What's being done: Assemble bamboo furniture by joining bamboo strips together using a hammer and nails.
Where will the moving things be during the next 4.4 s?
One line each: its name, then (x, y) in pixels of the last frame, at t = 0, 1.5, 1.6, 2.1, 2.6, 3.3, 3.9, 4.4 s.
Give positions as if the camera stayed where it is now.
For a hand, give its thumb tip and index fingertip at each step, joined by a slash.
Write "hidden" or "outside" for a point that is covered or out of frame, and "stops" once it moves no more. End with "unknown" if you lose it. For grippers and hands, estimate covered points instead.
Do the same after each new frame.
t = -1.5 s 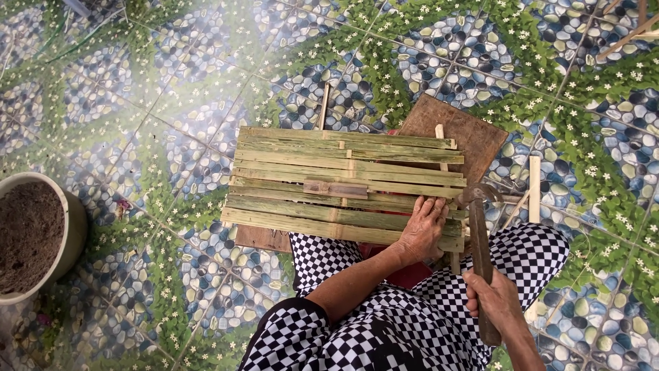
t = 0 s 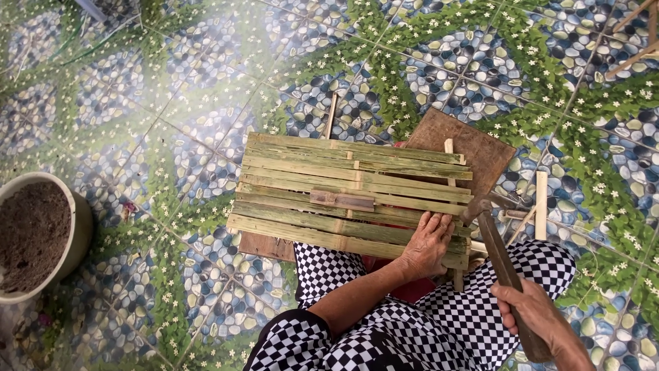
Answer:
claw hammer: (504, 266) (505, 260) (496, 259) (484, 263) (476, 265) (503, 264) (495, 265) (488, 280)
left hand: (448, 270)/(453, 222) (448, 266)/(453, 220) (447, 266)/(452, 219) (449, 266)/(446, 214) (444, 267)/(443, 215) (441, 262)/(444, 216) (453, 238)/(447, 214) (444, 222)/(450, 215)
right hand: (497, 289)/(499, 296) (487, 291)/(486, 289) (480, 289)/(478, 291) (470, 288)/(469, 288) (465, 290)/(465, 293) (483, 292)/(482, 292) (475, 290)/(473, 291) (471, 302)/(467, 306)

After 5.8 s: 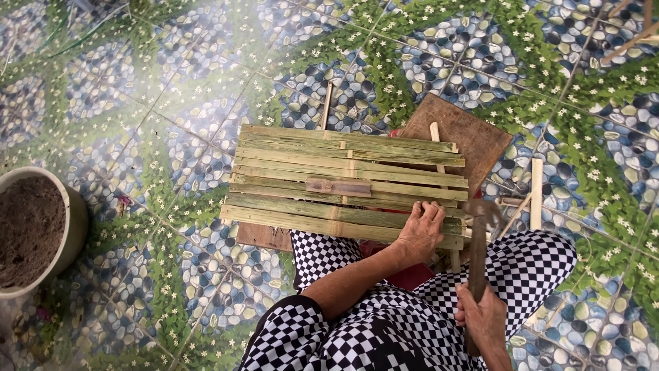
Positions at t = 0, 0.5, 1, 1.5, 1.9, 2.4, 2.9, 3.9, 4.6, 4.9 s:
claw hammer: (478, 263) (479, 258) (472, 239) (475, 242) (539, 227) (523, 235) (484, 240) (513, 240) (512, 254) (490, 246)
left hand: (435, 251)/(435, 232) (436, 239)/(438, 210) (435, 251)/(444, 202) (440, 250)/(443, 198) (438, 250)/(443, 198) (440, 245)/(445, 196) (434, 238)/(447, 198) (435, 236)/(447, 191) (425, 247)/(445, 205) (429, 260)/(442, 209)
right hand: (461, 287)/(461, 286) (463, 282)/(462, 284) (457, 262)/(458, 263) (458, 263)/(458, 268) (503, 257)/(502, 257) (498, 263)/(494, 264) (467, 261)/(468, 263) (489, 265)/(487, 266) (490, 278)/(487, 277) (469, 268)/(470, 273)

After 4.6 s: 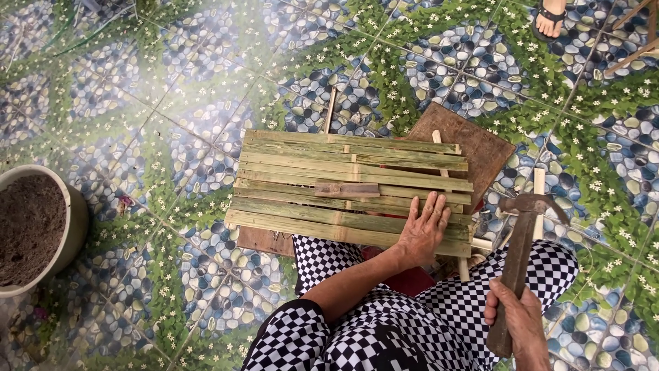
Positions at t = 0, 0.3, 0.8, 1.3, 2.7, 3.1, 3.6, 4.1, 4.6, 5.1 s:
claw hammer: (517, 260) (495, 252) (507, 191) (501, 181) stops
bamboo slat panel: (351, 191) (350, 193) (353, 194) (356, 192) (361, 194) (364, 199) (366, 197) (368, 199) (378, 201) (384, 193)
small brown rectangular block: (347, 190) (347, 190) (347, 190) (347, 190) (368, 191) (415, 294) hidden hidden hidden hidden
left hand: (429, 251)/(449, 209) (432, 264)/(447, 213) (435, 266)/(441, 223) (428, 264)/(437, 232) (381, 262)/(385, 255) (375, 259)/(376, 254) (374, 264)/(377, 261) (367, 265)/(371, 265) (247, 252)/(224, 239) (290, 263)/(286, 246)
right hand: (494, 284)/(491, 282) (473, 273)/(473, 278) (495, 217)/(520, 220) (492, 205)/(517, 202) (382, 208)/(385, 196) (437, 306)/(438, 307) (423, 258)/(425, 252) (422, 250)/(427, 240) (418, 244)/(420, 234) (424, 252)/(426, 244)

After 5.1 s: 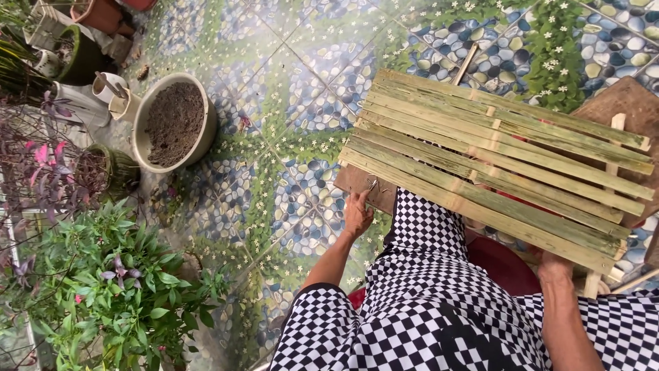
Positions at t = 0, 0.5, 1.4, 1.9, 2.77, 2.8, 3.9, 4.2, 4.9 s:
left hand: (369, 209)/(369, 191) (376, 216)/(376, 192) (375, 216)/(376, 198) (376, 214)/(377, 192) (382, 206)/(384, 192) (382, 206)/(384, 192) (376, 196)/(372, 197) stops

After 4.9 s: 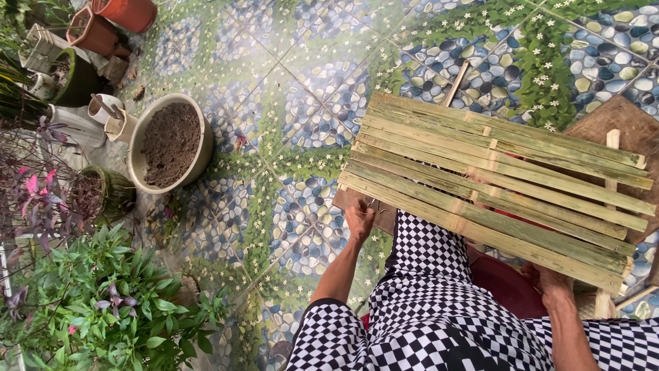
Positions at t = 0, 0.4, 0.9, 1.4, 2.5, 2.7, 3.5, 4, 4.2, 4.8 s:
bamboo slat panel: (491, 188) (492, 192) (492, 194) (479, 192) (456, 193) (459, 192) stops
small nail: (369, 207) (376, 218) (416, 249) hidden hidden hidden hidden hidden hidden hidden
left hand: (368, 210)/(366, 209) (376, 219)/(372, 213) (415, 249)/(417, 243) (504, 270)/(516, 275) (559, 254)/(574, 230) (562, 256)/(575, 232) (571, 259)/(582, 231) (563, 255)/(580, 229) (564, 254)/(581, 231) (556, 249)/(568, 218)
right hand: (512, 258)/(521, 261) (513, 260)/(524, 265) (513, 265)/(528, 272) (529, 316)/(520, 314) (629, 240)/(630, 235) (626, 233)/(630, 229) (577, 314)/(589, 326) (593, 320)/(589, 319) (608, 327)/(597, 323) (576, 310)/(569, 324)

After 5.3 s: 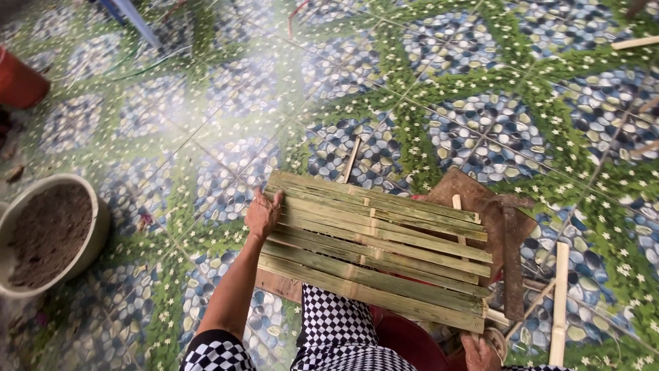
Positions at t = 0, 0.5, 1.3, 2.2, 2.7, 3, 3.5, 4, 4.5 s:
left hand: (280, 191)/(259, 187) (261, 203)/(251, 221) (260, 205)/(247, 219) (285, 217)/(278, 195) (447, 224)/(442, 197) (447, 244)/(439, 231) (438, 239)/(448, 231) (441, 246)/(449, 232) (443, 257)/(454, 243)
right hand: (474, 345)/(475, 352) (464, 324)/(470, 335) (461, 308)/(462, 327) (463, 312)/(470, 323) (467, 309)/(464, 303) (464, 309)/(463, 312) (467, 332)/(468, 316) (467, 321)/(465, 329) (466, 314)/(478, 321)

